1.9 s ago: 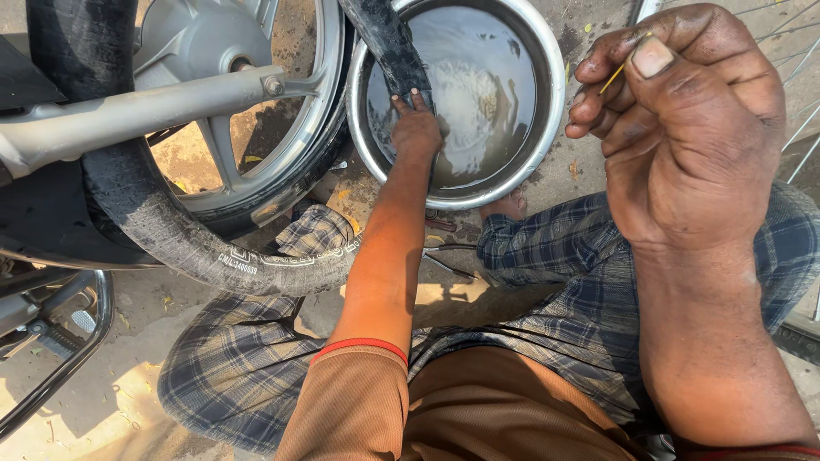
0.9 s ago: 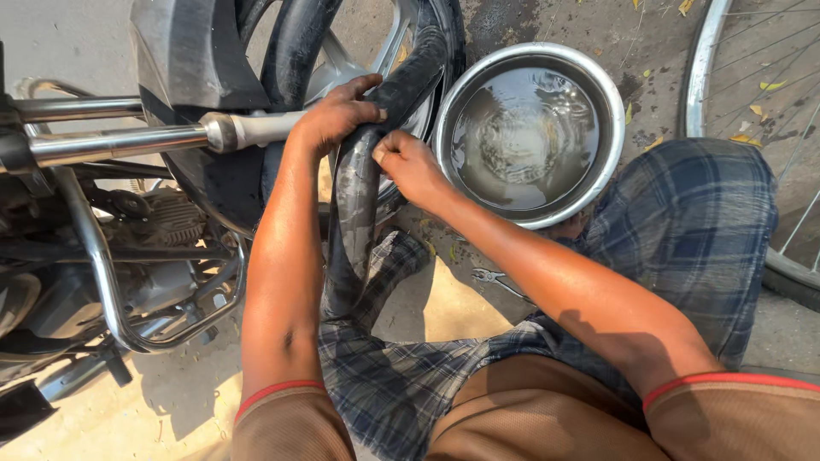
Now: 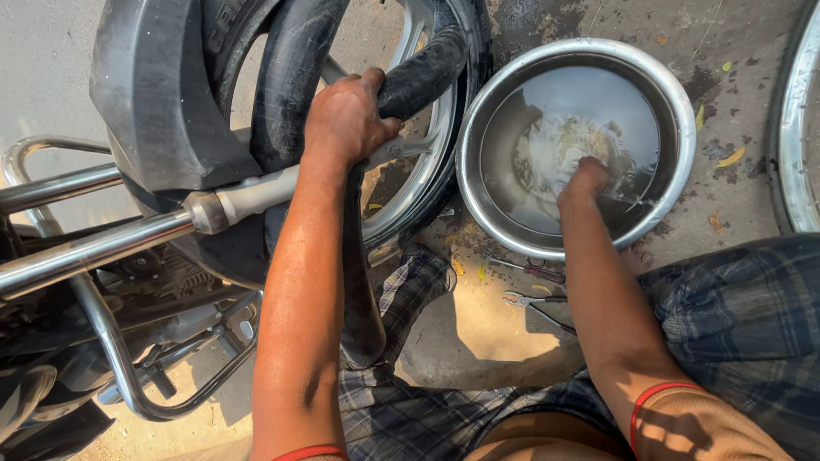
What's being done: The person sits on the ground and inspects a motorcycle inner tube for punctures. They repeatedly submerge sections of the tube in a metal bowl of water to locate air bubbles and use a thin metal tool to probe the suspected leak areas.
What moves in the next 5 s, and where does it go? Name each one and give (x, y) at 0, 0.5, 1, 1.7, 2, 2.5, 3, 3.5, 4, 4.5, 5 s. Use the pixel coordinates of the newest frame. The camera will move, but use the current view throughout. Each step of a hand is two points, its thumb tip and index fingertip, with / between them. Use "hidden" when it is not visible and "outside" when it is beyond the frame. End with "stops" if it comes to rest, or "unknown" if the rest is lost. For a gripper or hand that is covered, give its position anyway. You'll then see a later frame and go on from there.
thin yellowish probe stick: hidden hidden hidden (419, 118) (419, 115) (414, 119) (410, 122) (443, 102) (477, 82) (419, 111) (418, 119)
left hand: (394, 129)/(379, 82) (394, 123)/(377, 68) (399, 123)/(383, 64) (401, 117)/(384, 55) (401, 116)/(386, 54) (401, 118)/(386, 56) stops
right hand: (575, 153)/(572, 153) (517, 106)/(518, 102) (505, 100)/(504, 95) (434, 119)/(433, 121) (436, 115)/(435, 114) (427, 120)/(426, 123) (426, 124)/(427, 125) (585, 123)/(587, 121) (481, 78)/(476, 76) (433, 113)/(431, 110) (437, 113)/(433, 114)

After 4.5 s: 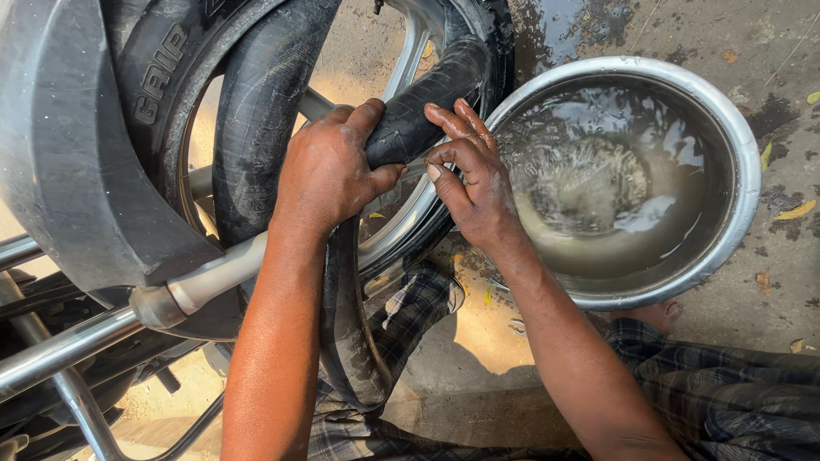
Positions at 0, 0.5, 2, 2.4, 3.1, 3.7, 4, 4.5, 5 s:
black rubber inner tube: (410, 118) (411, 122) (420, 114) (421, 110) (494, 106) (511, 126) (514, 118) stops
thin yellowish probe stick: (416, 166) (417, 164) hidden (507, 134) (566, 129) (604, 127) (616, 128) stops
left hand: (394, 179)/(375, 103) (399, 179)/(378, 102) (395, 175)/(379, 100) (396, 177)/(380, 100) (487, 210)/(457, 133) (545, 207)/(504, 155) (547, 196)/(507, 142) (546, 193)/(510, 137) (550, 193)/(512, 136)
right hand: (434, 169)/(432, 165) (441, 157)/(436, 158) (599, 143)/(598, 143) (513, 121)/(507, 124) (573, 118)/(570, 116) (617, 117)/(615, 115) (627, 125)/(627, 120) stops

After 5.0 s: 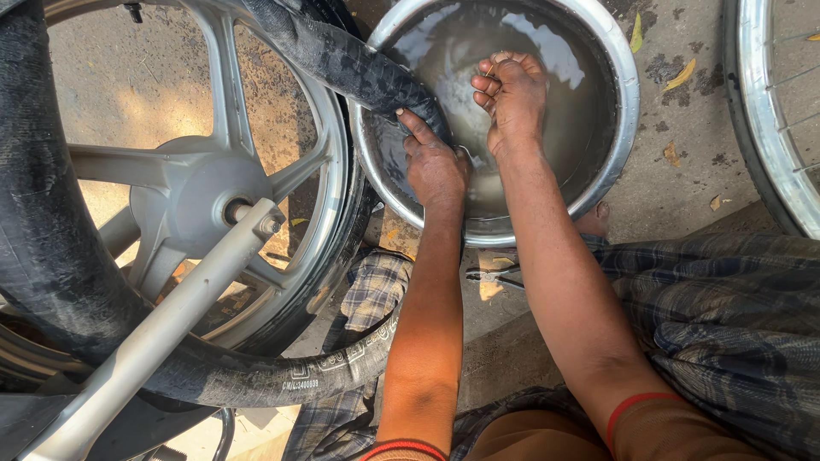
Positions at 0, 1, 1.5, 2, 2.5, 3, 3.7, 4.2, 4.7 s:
black rubber inner tube: (387, 85) (386, 86) (376, 138) (348, 180) (329, 197) (326, 198) (314, 203) (250, 195) (332, 171)
thin yellowish probe stick: (491, 69) (485, 78) (438, 95) (482, 75) (363, 160) (341, 186) (333, 203) (293, 148) (428, 83)
left hand: (459, 154)/(392, 113) (458, 151)/(393, 113) (435, 206)/(358, 175) (393, 252)/(330, 199) (370, 263)/(305, 201) (370, 262)/(304, 199) (361, 266)/(292, 201) (290, 252)/(208, 210) (365, 229)/(320, 169)
right hand: (498, 62)/(497, 59) (493, 71)/(491, 69) (451, 86)/(456, 86) (492, 71)/(497, 75) (372, 144)/(372, 142) (350, 187)/(364, 180) (341, 202)/(353, 191) (317, 158)/(308, 149) (447, 81)/(448, 87)

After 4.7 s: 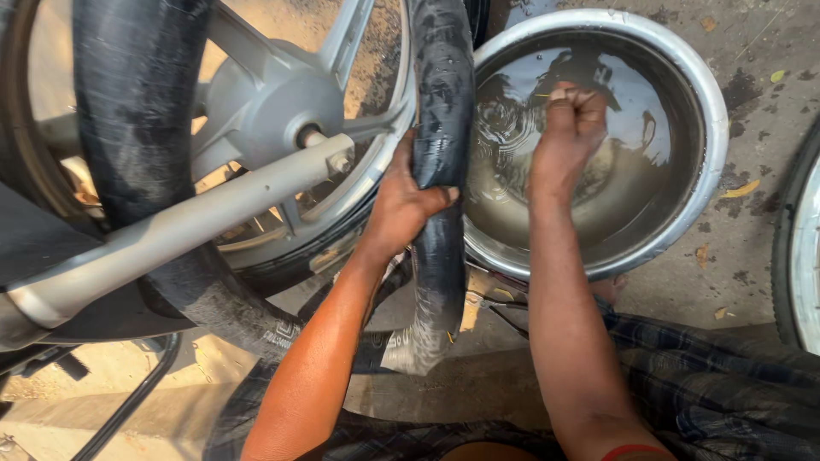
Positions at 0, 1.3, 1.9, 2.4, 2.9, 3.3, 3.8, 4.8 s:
black rubber inner tube: (443, 128) (465, 139) (484, 120) (489, 183) (492, 184) (495, 182) (486, 176) (478, 145)
thin yellowish probe stick: (543, 95) (519, 124) hidden hidden hidden hidden hidden (508, 192)
left hand: (453, 193)/(425, 123) (472, 193)/(440, 128) (501, 157)/(486, 124) (507, 147)/(504, 123) (512, 145)/(509, 134) (519, 143)/(507, 140) (507, 149)/(503, 123) (490, 187)/(501, 153)
right hand: (561, 101)/(560, 106) (530, 108)/(534, 108) (489, 107)/(510, 60) (486, 96)/(507, 82) (489, 95)/(508, 87) (494, 94)/(512, 83) (547, 78)/(552, 76) (523, 189)/(527, 186)

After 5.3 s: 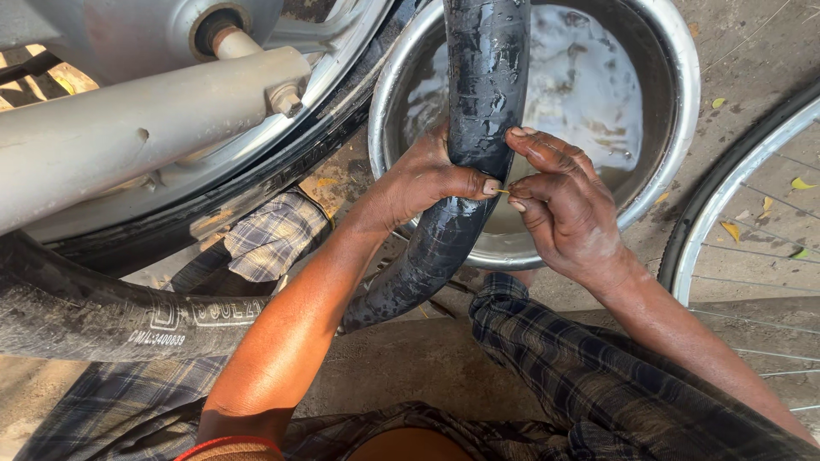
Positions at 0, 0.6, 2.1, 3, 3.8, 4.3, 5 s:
black rubber inner tube: (484, 122) (488, 121) (490, 112) (492, 116) (492, 117) (489, 105) (495, 100)
thin yellowish probe stick: (504, 191) (525, 142) (523, 138) (531, 137) (524, 137) hidden hidden
right hand: (516, 193)/(525, 188) (535, 150)/(548, 154) (523, 160)/(524, 143) (537, 138)/(538, 139) (533, 138)/(536, 138) (508, 137)/(516, 130) (512, 137)/(525, 141)

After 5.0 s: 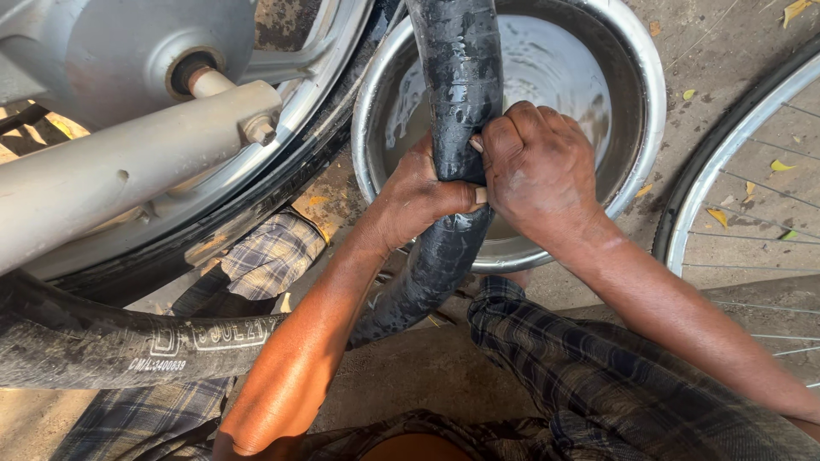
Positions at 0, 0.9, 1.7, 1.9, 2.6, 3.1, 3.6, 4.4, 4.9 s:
black rubber inner tube: (464, 109) (459, 124) (461, 123) (465, 121) (465, 125) (474, 126) (471, 125) (444, 55) (423, 43)
left hand: (479, 199)/(479, 147) (473, 197)/(462, 128) (479, 195)/(471, 139) (477, 196)/(471, 139) (481, 198)/(479, 142) (495, 198)/(490, 146) (490, 197)/(489, 137) (479, 115)/(436, 71) (457, 86)/(436, 63)
right hand: (485, 142)/(498, 144) (581, 106)/(578, 101) (530, 138)/(531, 136) (530, 141)/(528, 140) (518, 142)/(521, 145) (513, 135)/(520, 140) (530, 125)/(535, 127) (508, 143)/(516, 138) (693, 440)/(694, 426)

